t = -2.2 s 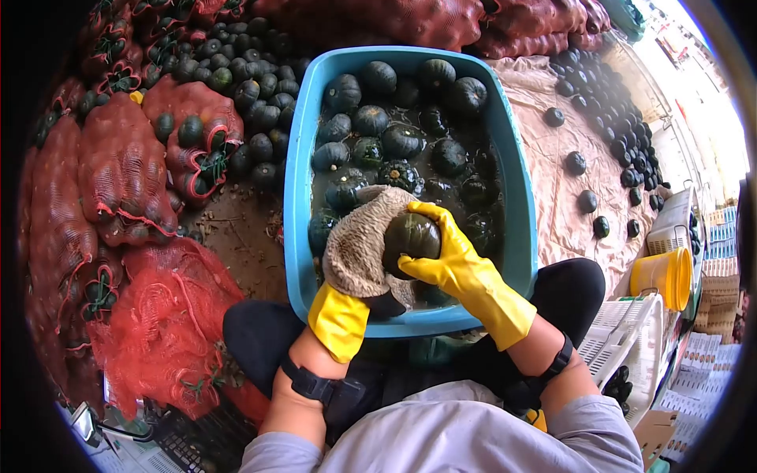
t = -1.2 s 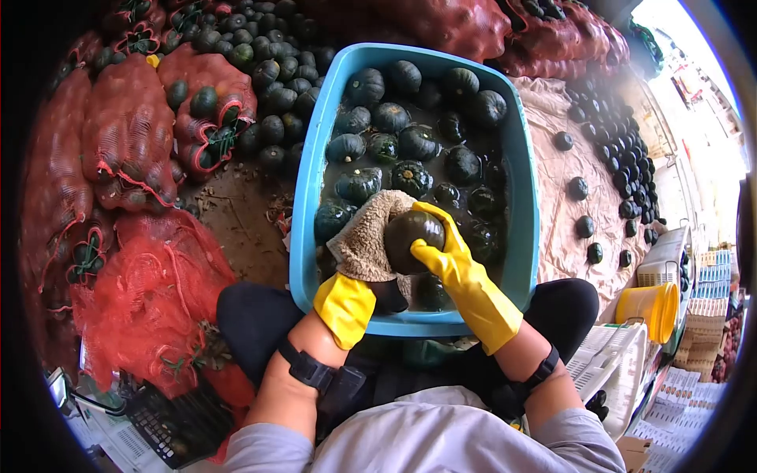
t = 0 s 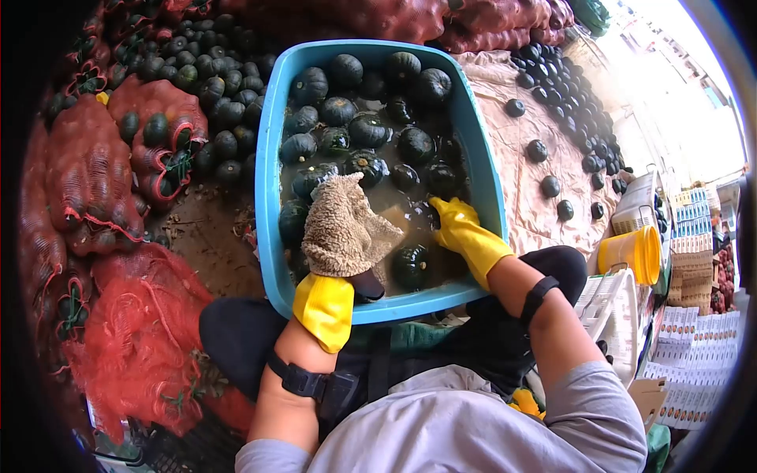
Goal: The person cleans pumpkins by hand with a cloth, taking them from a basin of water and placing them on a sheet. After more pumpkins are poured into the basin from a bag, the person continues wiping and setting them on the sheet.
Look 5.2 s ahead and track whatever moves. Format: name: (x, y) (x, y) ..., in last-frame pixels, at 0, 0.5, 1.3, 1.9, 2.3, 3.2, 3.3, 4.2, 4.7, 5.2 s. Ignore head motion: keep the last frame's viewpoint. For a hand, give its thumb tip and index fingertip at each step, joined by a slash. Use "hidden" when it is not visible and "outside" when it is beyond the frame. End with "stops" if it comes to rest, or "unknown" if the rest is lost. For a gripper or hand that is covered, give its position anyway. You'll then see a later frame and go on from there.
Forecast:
beige cloth: (344, 229) (367, 248) (346, 234) (346, 235) (344, 233) (332, 222) (336, 225) (339, 230) (373, 251) (359, 236)
dark green pumpkin: (442, 220) (401, 197) (385, 236) (383, 221) (383, 224) (411, 228) (490, 215) hidden hidden hidden
dark green pumpkin: hidden hidden hidden hidden hidden hidden (419, 265) (411, 264) (410, 205) (396, 222)
left hand: (354, 198)/(357, 179) (397, 218)/(380, 181) (404, 236)/(399, 203) (391, 230)/(377, 190) (388, 219)/(381, 189) (377, 209)/(365, 195) (370, 209)/(359, 195) (354, 201)/(349, 189) (414, 235)/(409, 201) (392, 211)/(398, 190)
right hand: (431, 234)/(433, 199) (381, 198)/(397, 173) (403, 211)/(398, 185) (379, 235)/(387, 191) (379, 239)/(393, 185) (458, 190)/(402, 188) (539, 199)/(484, 184) (386, 262)/(382, 230) (390, 202)/(405, 179) (386, 222)/(392, 192)

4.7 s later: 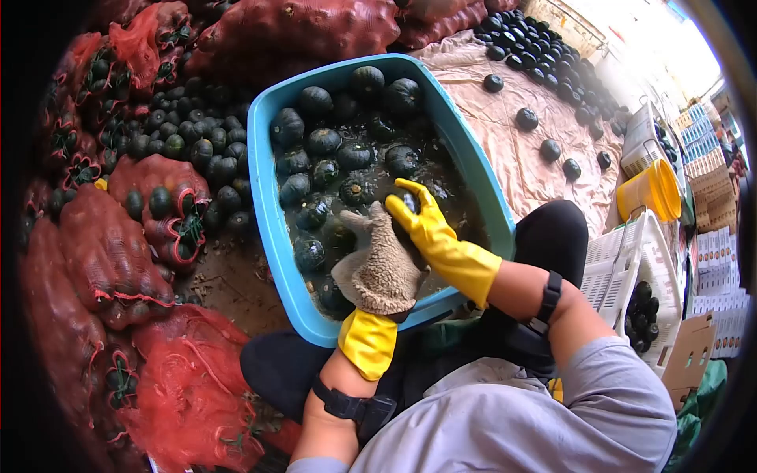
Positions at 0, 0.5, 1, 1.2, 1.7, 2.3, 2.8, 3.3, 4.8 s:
beige cloth: (381, 265) (362, 255) (356, 252) (353, 265) (356, 259) (339, 257) (349, 255) (355, 251) (342, 254)
dark green pumpkin: (403, 213) (392, 233) (393, 241) (384, 243) (378, 226) (378, 237) (534, 67) hidden hidden
dark green pumpkin: hidden (460, 234) (460, 234) (460, 234) (460, 234) (460, 234) (460, 234) (436, 232) (383, 240)
left hand: (415, 240)/(402, 210) (386, 224)/(389, 202) (405, 244)/(395, 214) (406, 246)/(392, 219) (399, 230)/(371, 203) (377, 226)/(363, 202) (330, 215)/(347, 207) (327, 212)/(344, 207) (398, 246)/(372, 208)
right hand: (383, 215)/(393, 189) (381, 236)/(381, 206) (379, 254)/(381, 214) (393, 227)/(385, 208) (378, 239)/(383, 200) (380, 242)/(379, 207) (507, 119)/(492, 106) (427, 239)/(421, 226) (384, 252)/(375, 206)

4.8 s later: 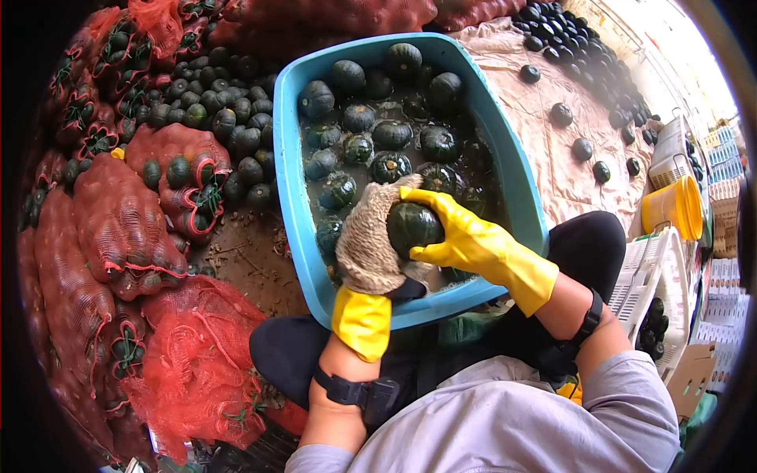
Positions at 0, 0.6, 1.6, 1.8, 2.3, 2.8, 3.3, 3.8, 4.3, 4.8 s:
beige cloth: (369, 240) (364, 246) (367, 248) (364, 242) (358, 243) (350, 242) (361, 239) (365, 229) (405, 243) (365, 241)
dark green pumpkin: (414, 229) (400, 224) (408, 224) (404, 222) (410, 238) (417, 234) (607, 66) hidden hidden hidden
dark green pumpkin: (438, 181) (438, 181) (438, 181) (438, 181) (438, 181) (438, 181) (434, 182) (418, 205) (436, 193) (412, 237)
left hand: (429, 236)/(404, 194) (413, 220)/(394, 191) (410, 228)/(383, 197) (427, 237)/(385, 184) (414, 230)/(391, 192) (383, 237)/(379, 221) (365, 318)/(363, 297) (401, 210)/(389, 192) (453, 230)/(453, 192) (424, 231)/(416, 199)
right hand: (414, 242)/(408, 192) (406, 230)/(406, 196) (418, 234)/(424, 191) (412, 245)/(408, 184) (414, 258)/(406, 192) (415, 240)/(427, 209) (439, 193)/(438, 155) (404, 212)/(396, 180) (422, 217)/(436, 176) (416, 221)/(410, 192)

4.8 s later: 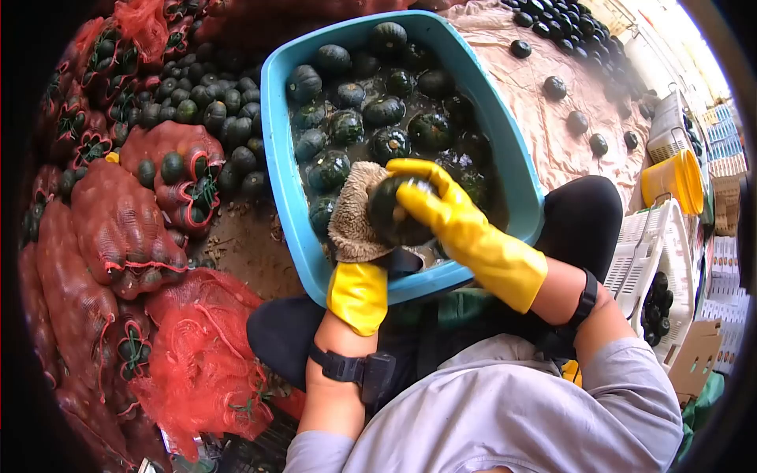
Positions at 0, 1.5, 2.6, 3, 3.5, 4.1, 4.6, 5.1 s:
beige cloth: (356, 215) (380, 220) (345, 211) (352, 210) (359, 210) (359, 208) (364, 212) (350, 213)
dark green pumpkin: (403, 209) (410, 183) (411, 183) outside hidden hidden hidden hidden
dark green pumpkin: hidden hidden hidden hidden (421, 171) (406, 215) (407, 210) (398, 205)
left hand: (415, 202)/(405, 170) (413, 184)/(406, 158) (386, 201)/(354, 161) (387, 190)/(354, 158) (352, 183)/(353, 162) (419, 181)/(387, 145) (416, 205)/(391, 162) (413, 198)/(393, 171)
right hand: (404, 190)/(397, 163) (401, 192)/(416, 152) (392, 171)/(391, 166) (503, 32)/(495, 25) (414, 163)/(409, 146) (399, 216)/(401, 166) (391, 216)/(385, 180) (402, 220)/(393, 177)

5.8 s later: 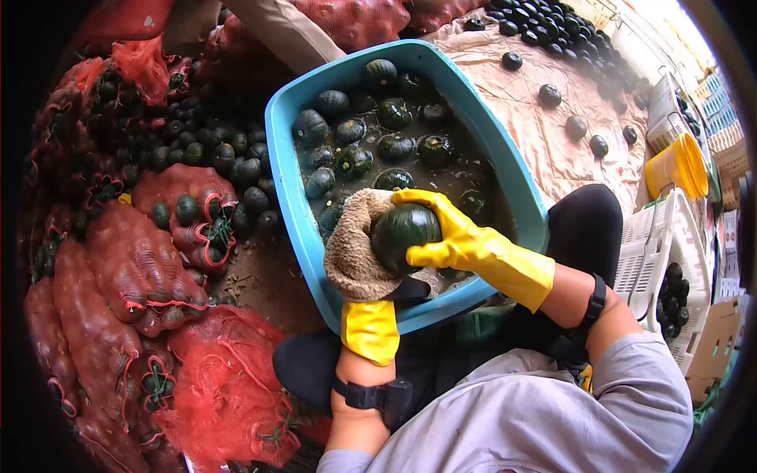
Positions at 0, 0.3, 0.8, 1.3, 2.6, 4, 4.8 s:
beige cloth: (358, 246) (393, 250) (372, 256) (363, 260) (376, 301) (344, 284) (368, 280)
dark green pumpkin: (406, 238) (414, 203) (461, 219) hidden hidden hidden hidden
dark green pumpkin: hidden hidden (458, 270) (447, 244) (469, 210) (498, 196) (519, 204)
left hand: (414, 231)/(395, 201) (402, 199)/(397, 187) (404, 234)/(379, 221) (380, 237)/(380, 221) (426, 279)/(405, 240) (375, 254)/(365, 235) (429, 263)/(411, 221)
right hand: (408, 251)/(397, 196) (411, 210)/(426, 174) (489, 171)/(451, 179) (452, 281)/(438, 252) (454, 211)/(469, 179) (477, 197)/(488, 164) (504, 170)/(472, 162)

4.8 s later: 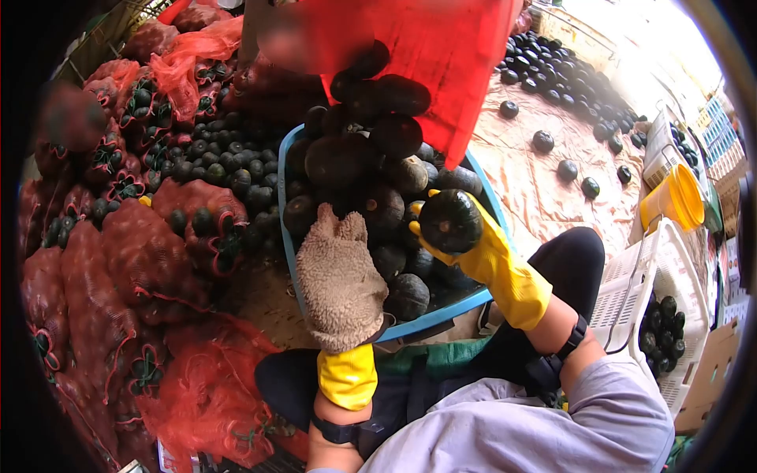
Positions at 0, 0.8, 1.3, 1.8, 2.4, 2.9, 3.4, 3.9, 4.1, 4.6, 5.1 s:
beige cloth: (338, 281) (340, 288) (336, 309) (329, 307) (340, 312) (346, 302) (357, 300) (358, 295) (357, 292) (337, 264) (374, 303)
dark green pumpkin: (451, 221) (364, 307) (366, 305) (359, 294) (350, 278) (368, 279) (442, 271) hidden hidden hidden hidden
dusty green pumpkin: hidden (448, 238) (448, 238) (448, 238) (448, 238) (448, 238) (448, 238) (448, 238) (440, 236) (353, 311) (380, 237)
left hand: (389, 273)/(377, 239) (387, 278)/(365, 235) (337, 269)/(357, 255) (333, 264)/(354, 256) (382, 287)/(343, 258) (358, 266)/(367, 257) (353, 252)/(379, 263) (352, 257)/(364, 248) (352, 259)/(362, 245) (344, 269)/(359, 245) (399, 259)/(393, 226)
right hand: (458, 201)/(433, 195) (351, 308)/(348, 272) (351, 299)/(346, 274) (364, 296)/(355, 261) (365, 295)/(370, 251) (360, 298)/(359, 251) (432, 282)/(433, 244) (451, 245)/(454, 208) (427, 249)/(432, 220) (353, 321)/(352, 262) (361, 258)/(370, 210)

